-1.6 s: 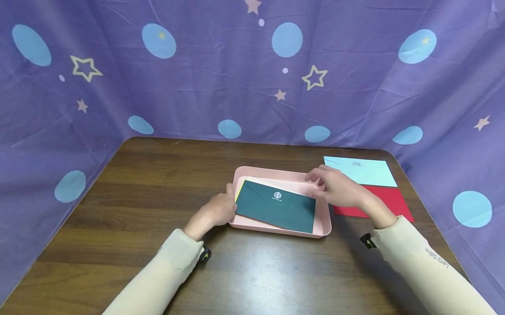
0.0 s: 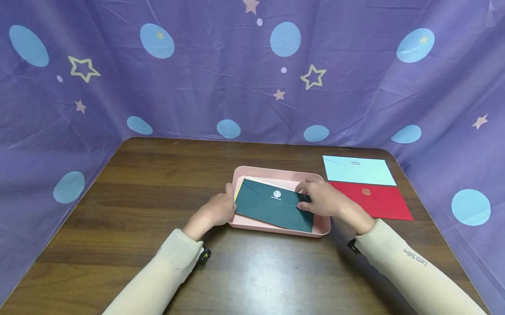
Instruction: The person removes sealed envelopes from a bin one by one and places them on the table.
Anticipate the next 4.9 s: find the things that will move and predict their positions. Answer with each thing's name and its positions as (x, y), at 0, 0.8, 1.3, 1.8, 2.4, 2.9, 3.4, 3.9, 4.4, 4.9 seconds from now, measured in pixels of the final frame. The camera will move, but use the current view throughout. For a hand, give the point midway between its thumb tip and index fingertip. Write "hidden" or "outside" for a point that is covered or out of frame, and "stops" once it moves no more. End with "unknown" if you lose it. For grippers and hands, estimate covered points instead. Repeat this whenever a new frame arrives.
dark green envelope: (275, 206) (277, 207) (277, 207) (286, 204) (323, 189) (364, 192) (387, 204) (393, 226) (387, 239) (383, 241)
right hand: (291, 200) (293, 200) (293, 198) (300, 191) (340, 177) (380, 177) (403, 189) (404, 209) (399, 225) (394, 226)

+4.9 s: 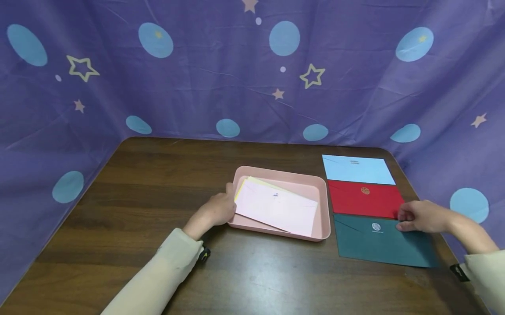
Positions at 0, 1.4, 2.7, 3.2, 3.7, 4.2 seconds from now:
right hand: (393, 225) (386, 214) (320, 189) (315, 195) (316, 202) (315, 203)

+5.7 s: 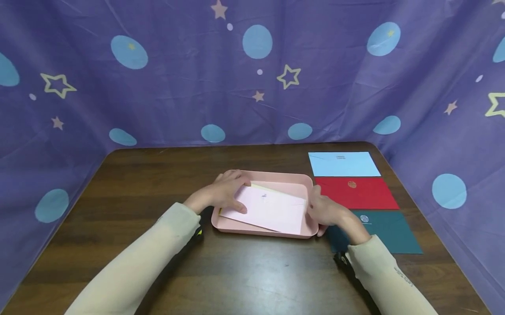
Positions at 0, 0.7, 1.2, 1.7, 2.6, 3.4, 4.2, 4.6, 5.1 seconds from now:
pale pink envelope: (263, 207) (263, 204) (264, 204) (266, 205) (264, 166) (259, 150) (258, 157) (261, 158) (262, 158)
left hand: (243, 197) (242, 194) (239, 187) (241, 189) (233, 151) (231, 137) (230, 148) (232, 153) (235, 153)

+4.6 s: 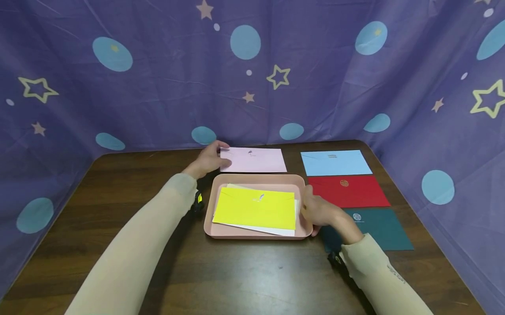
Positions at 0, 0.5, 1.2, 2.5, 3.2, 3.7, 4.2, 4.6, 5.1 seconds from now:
left hand: (223, 155) (226, 154) (224, 149) (236, 199) (237, 200) (236, 200) (234, 201) (229, 201) (224, 208)

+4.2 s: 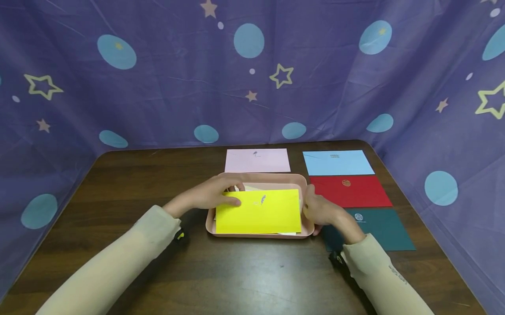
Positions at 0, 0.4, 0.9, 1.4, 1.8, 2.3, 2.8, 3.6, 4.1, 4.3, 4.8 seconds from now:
bright yellow envelope: (259, 212) (259, 213) (259, 214) (256, 199) (235, 173) (206, 152) (187, 150) (179, 154) (185, 158) stops
left hand: (236, 199) (231, 200) (226, 207) (221, 192) (201, 168) (172, 143) (156, 138) (145, 141) (151, 148) (154, 151) (154, 159)

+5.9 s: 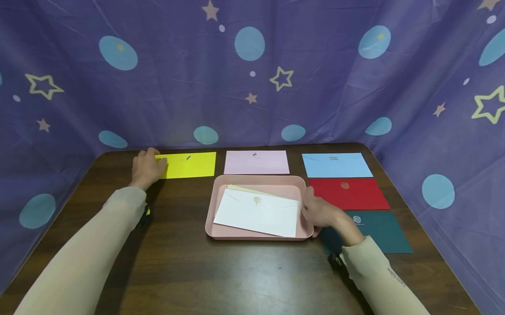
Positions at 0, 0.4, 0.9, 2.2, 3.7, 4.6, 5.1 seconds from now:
left hand: (156, 156) (192, 151) (228, 183) (235, 206) (230, 202) (226, 205) (218, 194)

